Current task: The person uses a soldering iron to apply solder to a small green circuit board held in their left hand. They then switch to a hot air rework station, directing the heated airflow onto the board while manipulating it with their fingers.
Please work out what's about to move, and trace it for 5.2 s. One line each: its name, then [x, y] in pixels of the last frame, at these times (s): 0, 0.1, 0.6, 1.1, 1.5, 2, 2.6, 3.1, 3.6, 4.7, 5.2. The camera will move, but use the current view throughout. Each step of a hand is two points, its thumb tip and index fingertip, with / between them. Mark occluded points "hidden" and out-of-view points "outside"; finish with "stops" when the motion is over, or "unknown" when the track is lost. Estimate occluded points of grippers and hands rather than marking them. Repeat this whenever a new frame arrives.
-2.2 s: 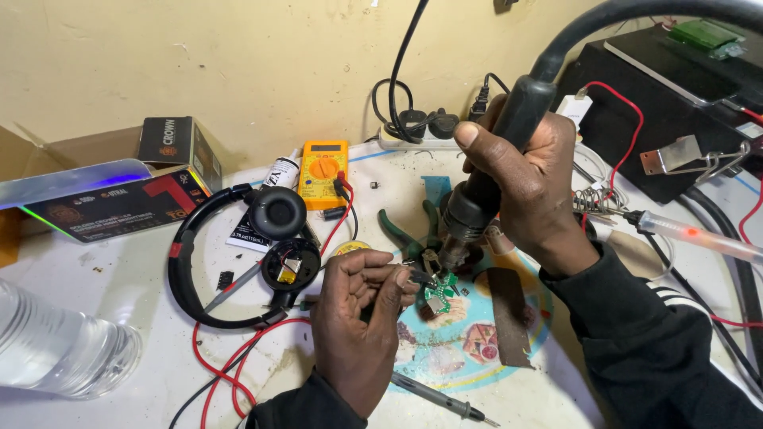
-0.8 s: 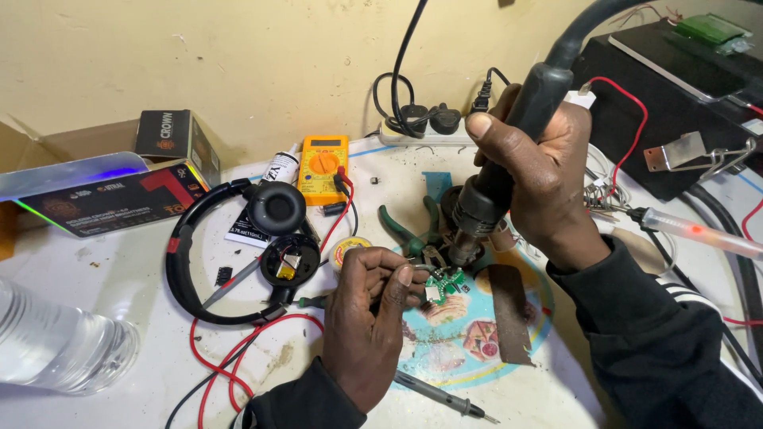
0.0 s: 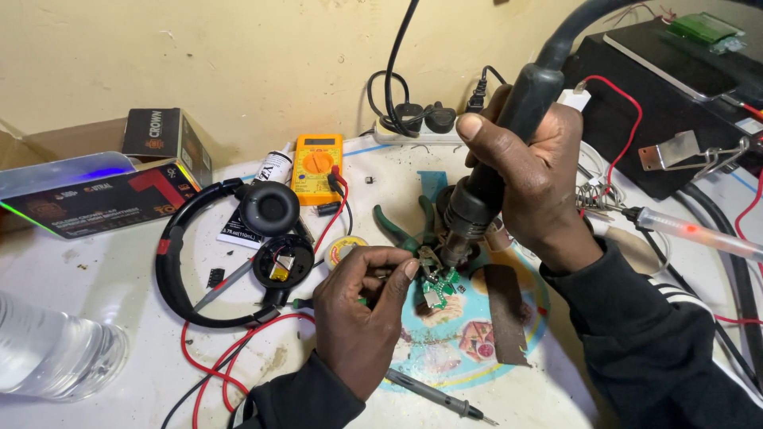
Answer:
left hand: [410, 273]/[407, 260] [412, 273]/[408, 264] [411, 275]/[408, 269] [394, 266]/[391, 242] [407, 279]/[398, 249] [415, 280]/[413, 257] stops

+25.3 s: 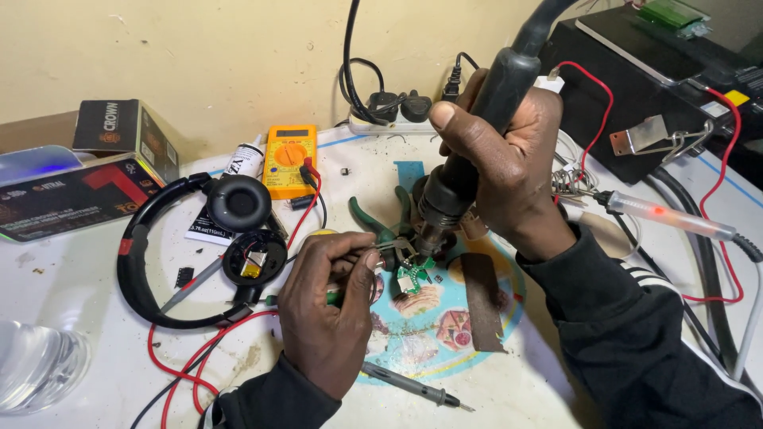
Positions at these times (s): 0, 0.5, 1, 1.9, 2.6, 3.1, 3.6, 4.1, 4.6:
metal tweezers: [379, 247] [378, 251] [361, 269] [370, 263] [366, 264] [366, 262] [373, 254] stops
left hand: [370, 257]/[366, 242] [370, 257]/[372, 242] [381, 255]/[362, 231] [387, 262]/[371, 234] stops

